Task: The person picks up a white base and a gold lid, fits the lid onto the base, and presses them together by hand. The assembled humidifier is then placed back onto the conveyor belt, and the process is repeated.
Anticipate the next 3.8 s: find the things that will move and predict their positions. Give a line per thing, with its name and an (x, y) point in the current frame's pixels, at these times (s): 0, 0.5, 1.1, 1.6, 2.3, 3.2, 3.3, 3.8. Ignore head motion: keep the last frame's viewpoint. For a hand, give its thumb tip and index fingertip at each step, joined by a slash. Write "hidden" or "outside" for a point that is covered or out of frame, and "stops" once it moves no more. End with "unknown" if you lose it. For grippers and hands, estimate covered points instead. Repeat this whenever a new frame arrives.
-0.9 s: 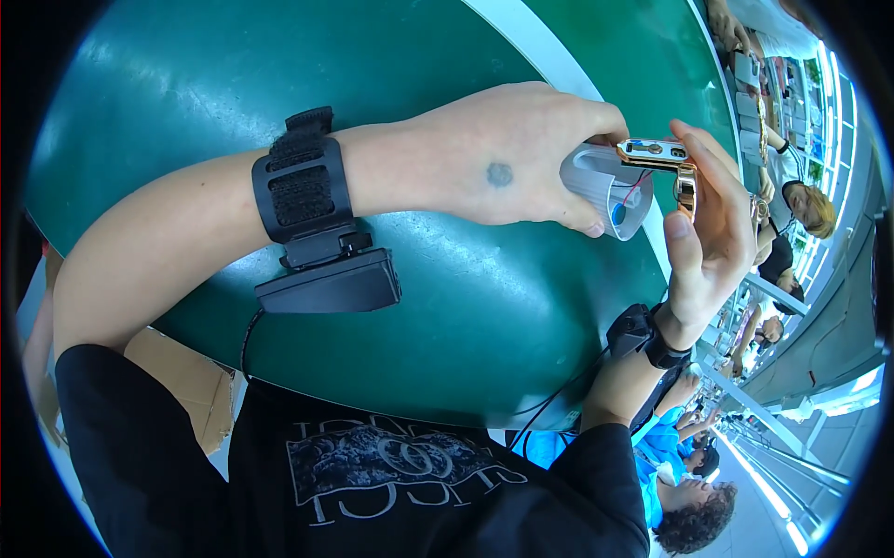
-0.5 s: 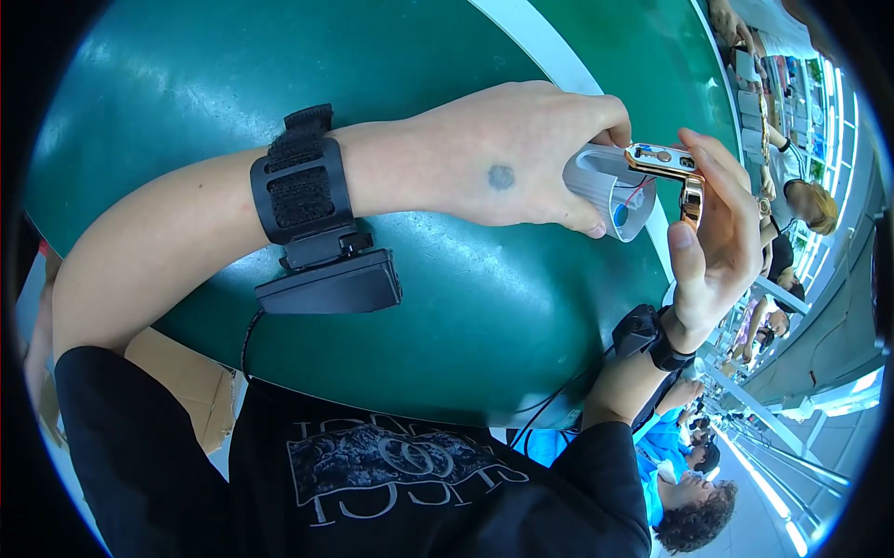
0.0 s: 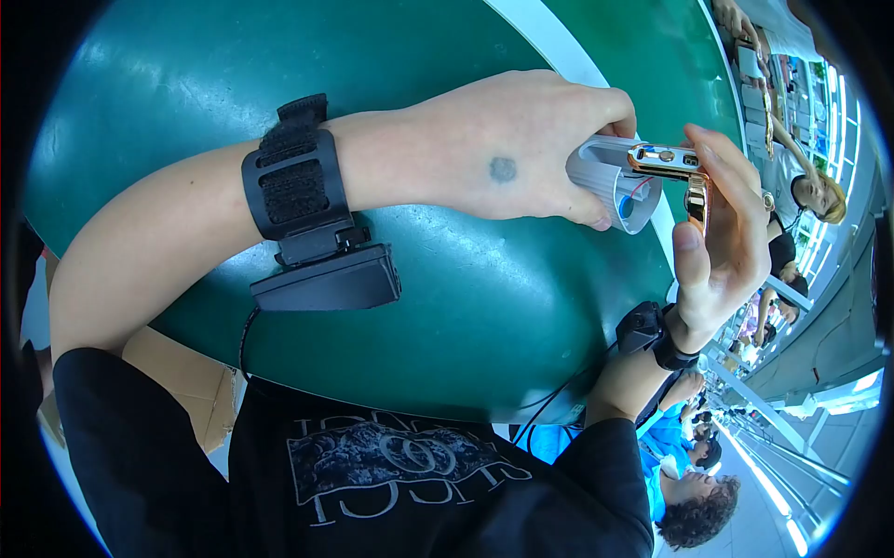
gold humidifier lid: (690, 184) (682, 188) (685, 198) (685, 203) (674, 193) (686, 202) (685, 204) (675, 201)
left hand: (594, 209)/(618, 141) (597, 213)/(620, 142) (603, 228)/(604, 151) (598, 226)/(603, 151) (600, 224)/(603, 147) (600, 225)/(604, 154) stops
right hand: (671, 218)/(699, 147) (656, 222)/(686, 150) (657, 223)/(690, 157) (656, 222)/(686, 159) (637, 221)/(666, 151) (658, 219)/(691, 156) (658, 223)/(689, 159) (644, 218)/(674, 158)

